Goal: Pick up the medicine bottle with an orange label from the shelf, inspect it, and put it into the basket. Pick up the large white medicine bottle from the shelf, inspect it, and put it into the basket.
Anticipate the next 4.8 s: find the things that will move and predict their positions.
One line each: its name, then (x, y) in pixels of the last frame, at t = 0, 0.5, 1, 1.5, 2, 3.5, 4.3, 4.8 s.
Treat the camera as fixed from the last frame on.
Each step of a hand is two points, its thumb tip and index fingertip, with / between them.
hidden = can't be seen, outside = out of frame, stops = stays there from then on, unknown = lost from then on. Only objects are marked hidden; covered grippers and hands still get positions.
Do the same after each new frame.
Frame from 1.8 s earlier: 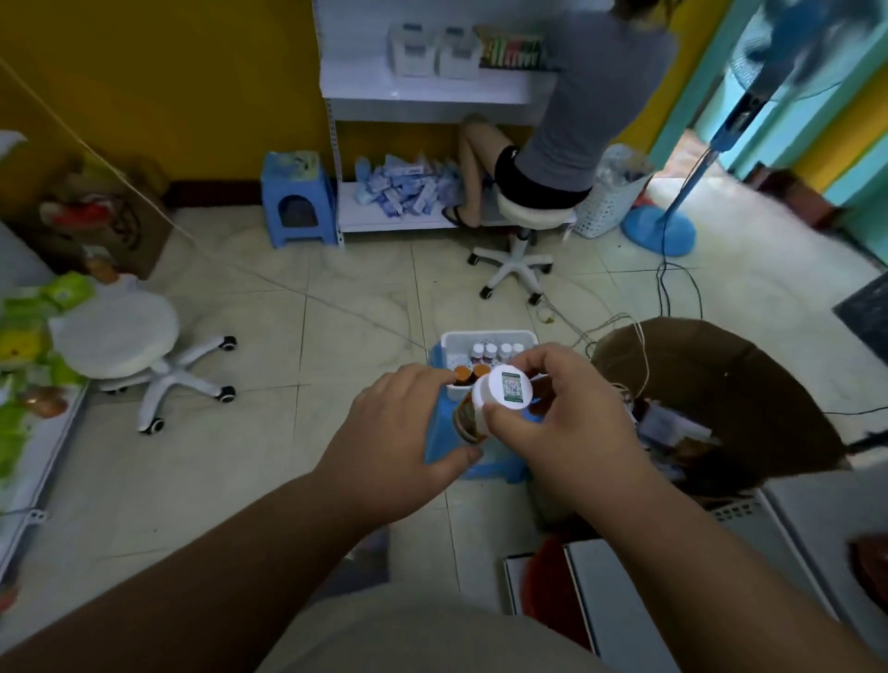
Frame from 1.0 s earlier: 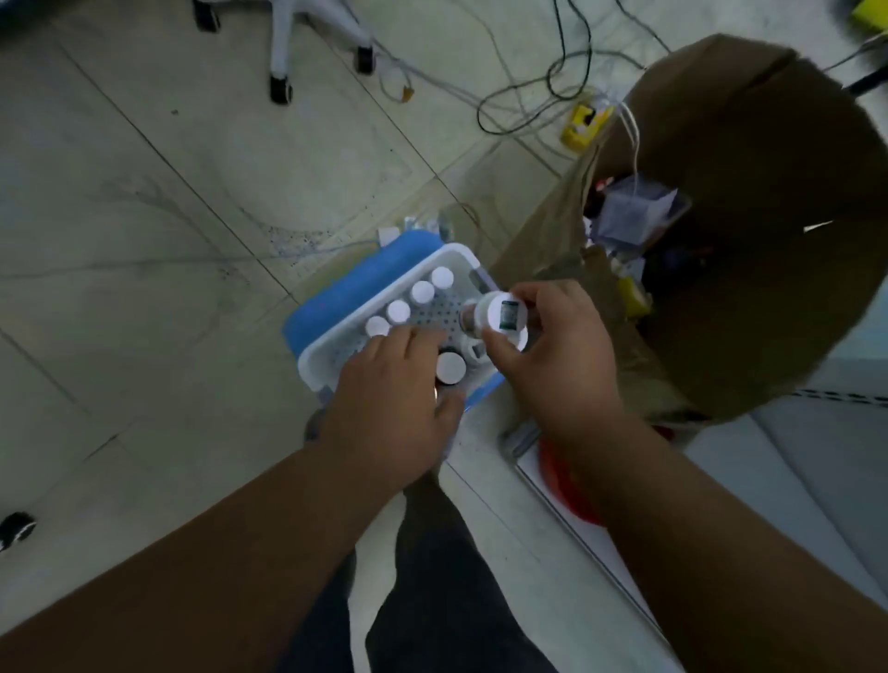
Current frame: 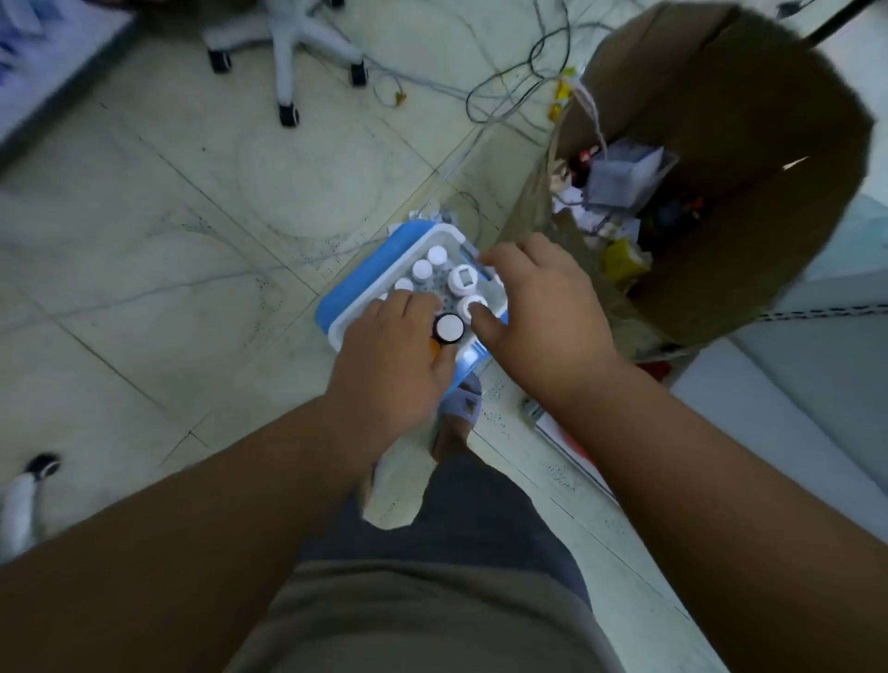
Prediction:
left hand: (449, 343)/(434, 310) outside/(568, 621) outside outside outside outside outside outside
right hand: (479, 305)/(485, 264) outside unknown

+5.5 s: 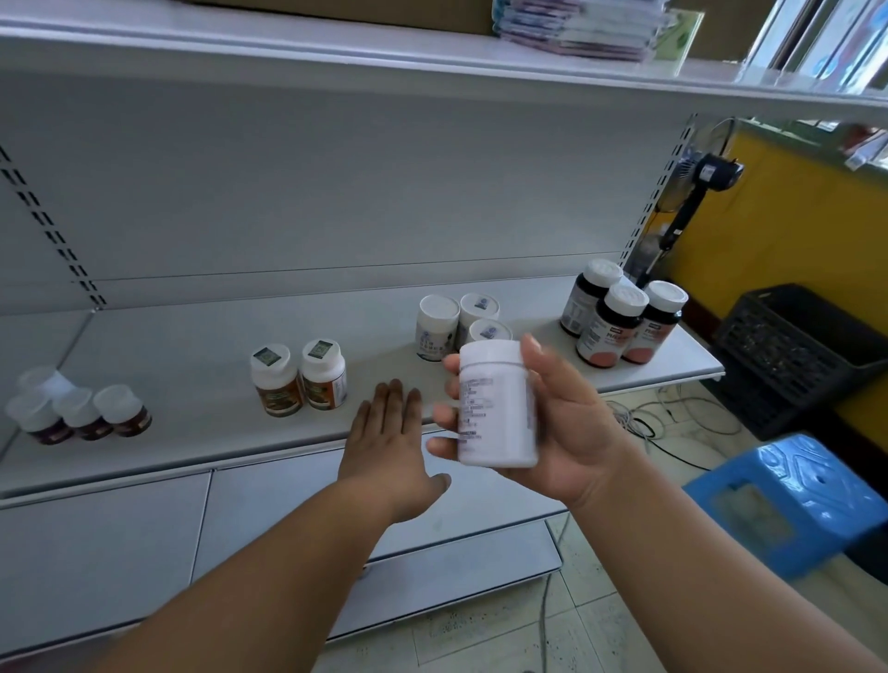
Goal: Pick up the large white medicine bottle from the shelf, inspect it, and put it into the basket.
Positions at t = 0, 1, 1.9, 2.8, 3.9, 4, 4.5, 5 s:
large white medicine bottle: (495, 404) (473, 420) (470, 388) (451, 357) stops
large white medicine bottle: (488, 333) (488, 333) hidden (480, 345) (556, 364) (543, 368) (546, 387) (526, 388)
right hand: (510, 345)/(435, 365) (459, 405)/(468, 367) (470, 330)/(444, 358) (457, 356)/(465, 319) (591, 309)/(512, 339) (582, 307)/(490, 341) (575, 329)/(488, 353) (545, 327)/(474, 362)

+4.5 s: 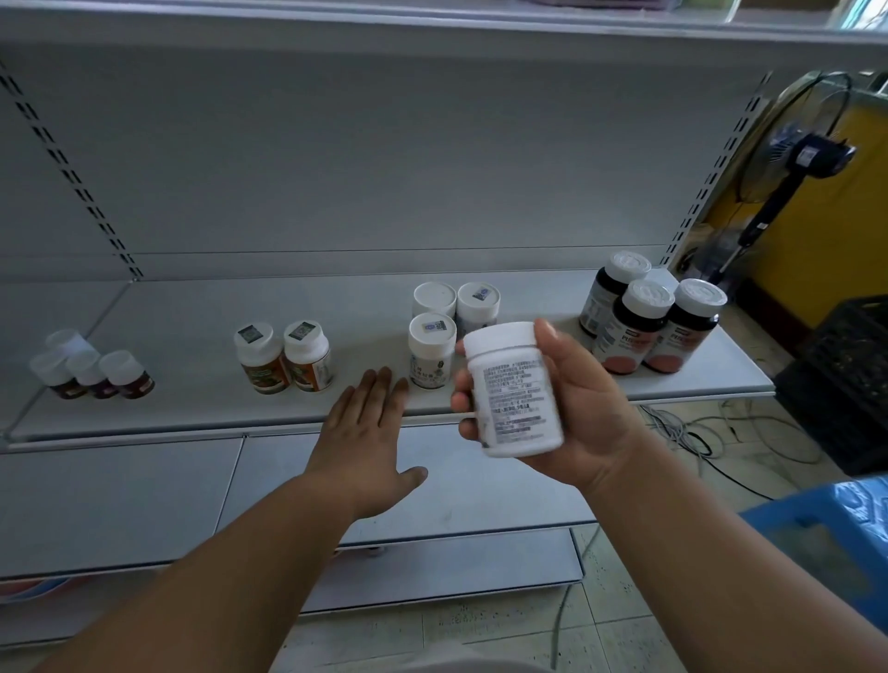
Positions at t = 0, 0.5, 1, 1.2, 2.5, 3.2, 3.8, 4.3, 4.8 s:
large white medicine bottle: (512, 390) (481, 389) (448, 407) (447, 409) (468, 359) (456, 346) (444, 337) stops
large white medicine bottle: (477, 307) (477, 307) (477, 307) (477, 307) (477, 307) (477, 307) (474, 297) (476, 333) (488, 360)
right hand: (528, 328)/(445, 347) (502, 323)/(437, 355) (482, 346)/(426, 359) (481, 352)/(437, 362) (491, 306)/(480, 318) (465, 353)/(480, 332) (472, 290)/(485, 276) (497, 274)/(485, 292) (516, 292)/(430, 333)

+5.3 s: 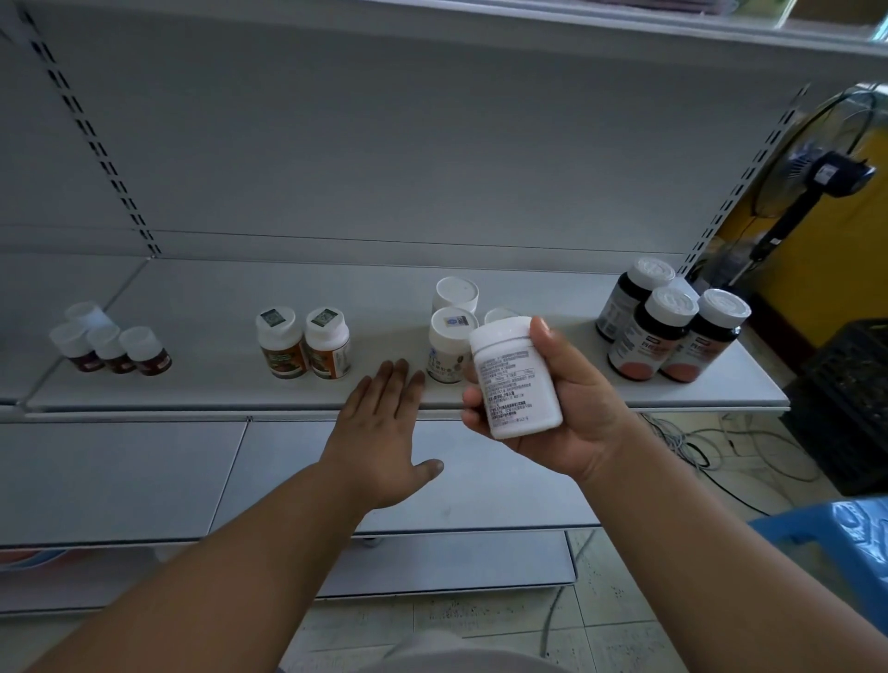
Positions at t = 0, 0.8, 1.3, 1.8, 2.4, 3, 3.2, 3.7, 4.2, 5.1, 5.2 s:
large white medicine bottle: (515, 377) (506, 385) (477, 381) (515, 348) (505, 281) hidden hidden hidden hidden (498, 296) (498, 296)
large white medicine bottle: (455, 294) (455, 294) (455, 294) (455, 294) (455, 294) (449, 292) (448, 290) (463, 264) (485, 320) (485, 372) (497, 370)
right hand: (525, 325)/(459, 343) (520, 328)/(461, 346) (461, 391)/(475, 341) (513, 292)/(491, 326) (502, 277)/(510, 246) (441, 290)/(450, 267) (446, 281)/(459, 262) (520, 209)/(480, 239) (508, 269)/(438, 291) (490, 310)/(425, 336) (498, 310)/(432, 343)

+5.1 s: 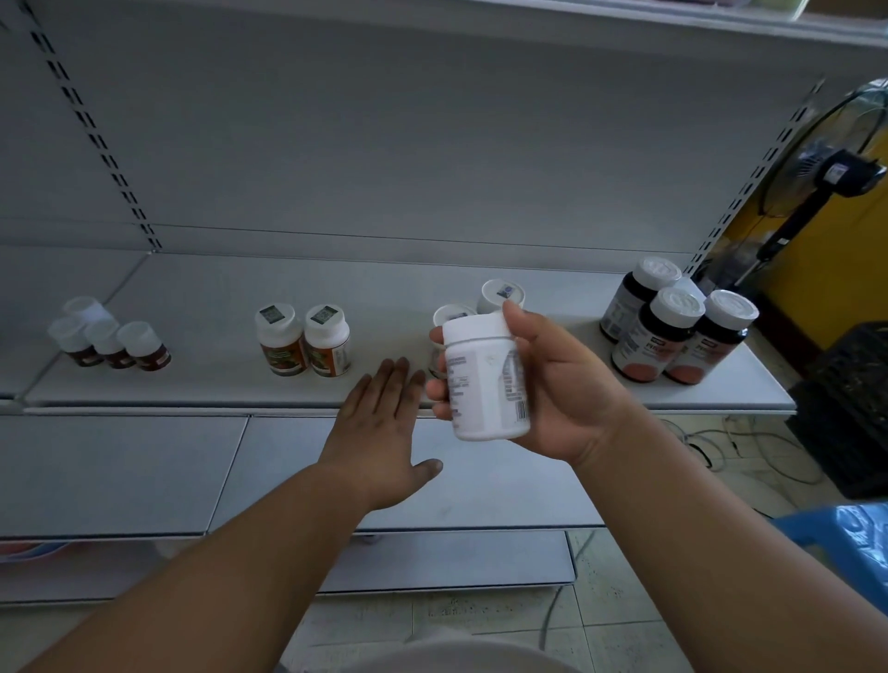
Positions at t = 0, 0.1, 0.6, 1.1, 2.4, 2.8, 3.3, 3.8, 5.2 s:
large white medicine bottle: (486, 376) (497, 375) (497, 368) (464, 364) outside hidden hidden hidden outside
left hand: (446, 449)/(419, 360) (446, 447)/(419, 357) (447, 447)/(417, 356) (447, 449)/(416, 360) outside unknown
right hand: (492, 311)/(425, 336) (500, 311)/(433, 342) (508, 302)/(440, 331) (458, 376)/(477, 324) outside unknown

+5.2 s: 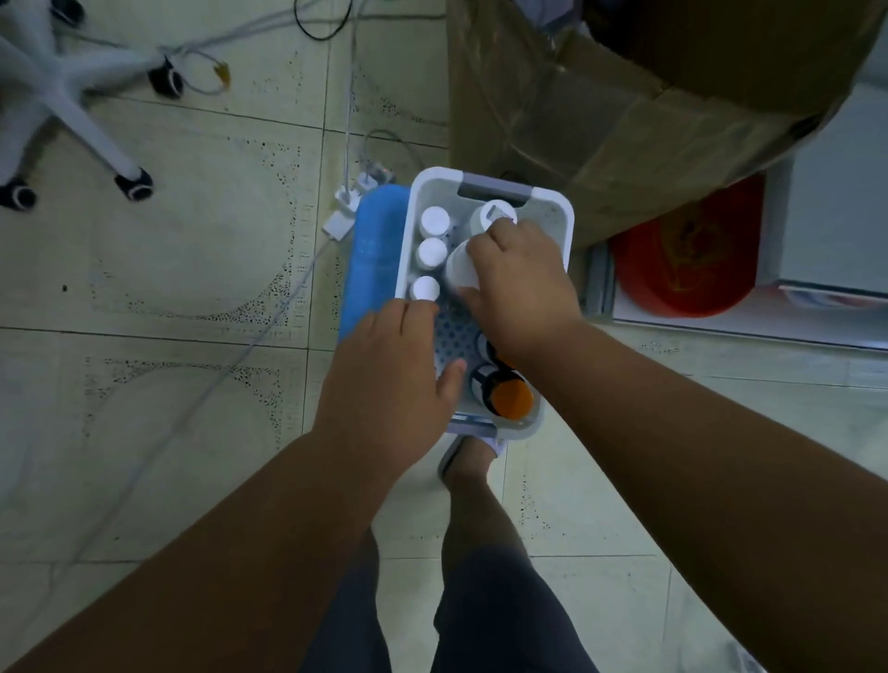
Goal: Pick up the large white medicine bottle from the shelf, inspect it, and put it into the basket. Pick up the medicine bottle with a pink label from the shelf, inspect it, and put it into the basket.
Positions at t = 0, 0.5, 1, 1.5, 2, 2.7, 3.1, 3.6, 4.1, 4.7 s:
large white medicine bottle: (465, 269) (474, 286) (474, 286) hidden hidden hidden hidden hidden hidden hidden
left hand: (460, 357)/(432, 313) (532, 487)/(476, 402) unknown
right hand: (477, 290)/(482, 267) (590, 391)/(602, 297) unknown

